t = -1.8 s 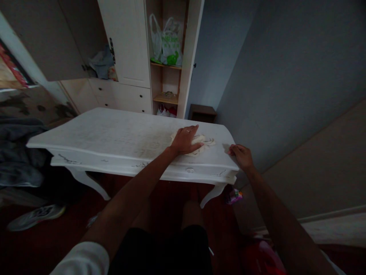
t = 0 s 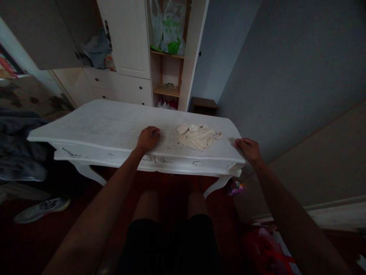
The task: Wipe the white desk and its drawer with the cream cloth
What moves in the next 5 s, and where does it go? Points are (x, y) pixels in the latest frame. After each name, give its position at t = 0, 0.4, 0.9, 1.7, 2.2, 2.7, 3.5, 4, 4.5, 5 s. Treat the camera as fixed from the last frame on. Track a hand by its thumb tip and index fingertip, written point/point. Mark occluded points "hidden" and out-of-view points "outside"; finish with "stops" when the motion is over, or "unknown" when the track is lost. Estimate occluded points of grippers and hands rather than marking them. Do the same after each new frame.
left hand: (157, 134)/(160, 132) (157, 133)/(160, 132) (156, 133)/(160, 132) (156, 133)/(159, 132) (156, 133)/(159, 132) (153, 132)/(156, 130) (148, 129)/(150, 129) (144, 132)/(147, 132) (192, 171)/(195, 172) (196, 162)/(200, 164)

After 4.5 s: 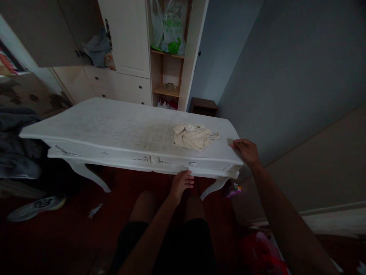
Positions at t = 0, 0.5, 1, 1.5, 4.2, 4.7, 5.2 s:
cream cloth: (194, 137) (194, 137) (194, 137) (194, 137) (181, 138) (187, 186) (199, 195)
white desk drawer: (196, 165) (195, 165) (195, 172) (194, 196) hidden hidden (191, 210)
left hand: (188, 172)/(191, 174) (193, 163)/(197, 165) (193, 178)/(198, 187) (197, 228)/(199, 238) unknown
right hand: (235, 140)/(233, 143) (236, 140)/(234, 143) (236, 139)/(234, 142) (235, 140)/(233, 143) (187, 141)/(184, 132) (201, 185)/(193, 170) (210, 199)/(216, 176)

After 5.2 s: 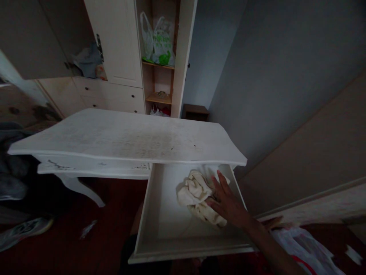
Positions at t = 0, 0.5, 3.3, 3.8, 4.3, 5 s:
cream cloth: (198, 197) (203, 200) (171, 193) (171, 191) (173, 214) (173, 215)
white desk drawer: (192, 214) (191, 213) hidden hidden (198, 216) (200, 211)
right hand: (210, 200)/(213, 177) (219, 205)/(221, 181) (161, 184)/(162, 168) (157, 185)/(155, 173) (162, 217)/(152, 207) (162, 234)/(145, 243)

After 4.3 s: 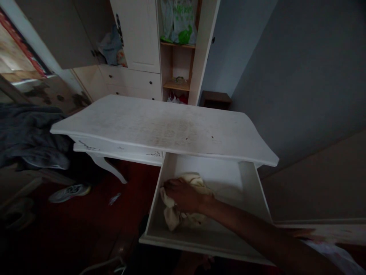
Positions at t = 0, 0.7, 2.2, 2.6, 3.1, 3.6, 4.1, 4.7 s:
cream cloth: (183, 203) (183, 204) (182, 212) (204, 211) (213, 209) (190, 173) (179, 170) (180, 202)
white desk drawer: (209, 210) (211, 206) hidden (212, 203) (208, 205) (209, 203) (210, 204) (208, 201)
left hand: (205, 244)/(208, 245) (209, 251)/(212, 255) unknown
right hand: (172, 204)/(163, 194) (172, 220)/(156, 224) (173, 241)/(153, 238) (212, 214)/(196, 199) (220, 214)/(213, 190) (193, 173)/(193, 158) (174, 172)/(170, 164) (167, 214)/(164, 215)

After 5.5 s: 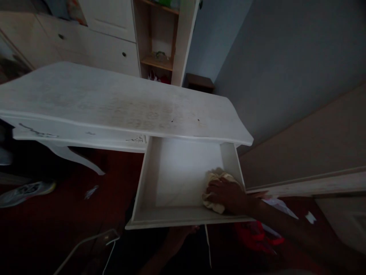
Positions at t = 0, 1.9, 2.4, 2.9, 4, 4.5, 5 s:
cream cloth: (218, 191) (197, 225) (135, 228) (151, 164) hidden (202, 161) (205, 155)
white desk drawer: (189, 183) hidden (197, 180) (195, 184) (190, 183) stops
right hand: (214, 198)/(206, 200) (203, 227)/(191, 208) (141, 217)/(129, 207) (158, 156)/(148, 145) unknown

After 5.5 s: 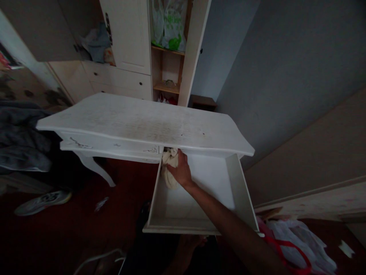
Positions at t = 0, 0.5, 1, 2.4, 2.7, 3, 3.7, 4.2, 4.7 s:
cream cloth: (170, 167) (171, 177) (181, 206) (187, 169) (176, 169) (174, 176) (201, 202) (221, 184) (220, 180)
white desk drawer: (201, 193) (200, 193) (201, 192) (200, 191) (200, 192) (200, 191) (200, 191) (194, 193) (191, 193)
left hand: (202, 233)/(204, 242) (203, 234)/(206, 240) (202, 232)/(206, 242) (202, 225)/(205, 232) (203, 227)/(204, 235) (203, 226)/(205, 236) (203, 226)/(203, 236) (202, 227)/(202, 236) (202, 223)/(203, 232)
right hand: (171, 163)/(181, 148) (171, 182)/(163, 162) (190, 223)/(175, 205) (183, 162)/(186, 154) (164, 163)/(165, 155) (168, 182)/(164, 170) (214, 206)/(196, 208) (227, 189)/(214, 177) (223, 184)/(215, 168)

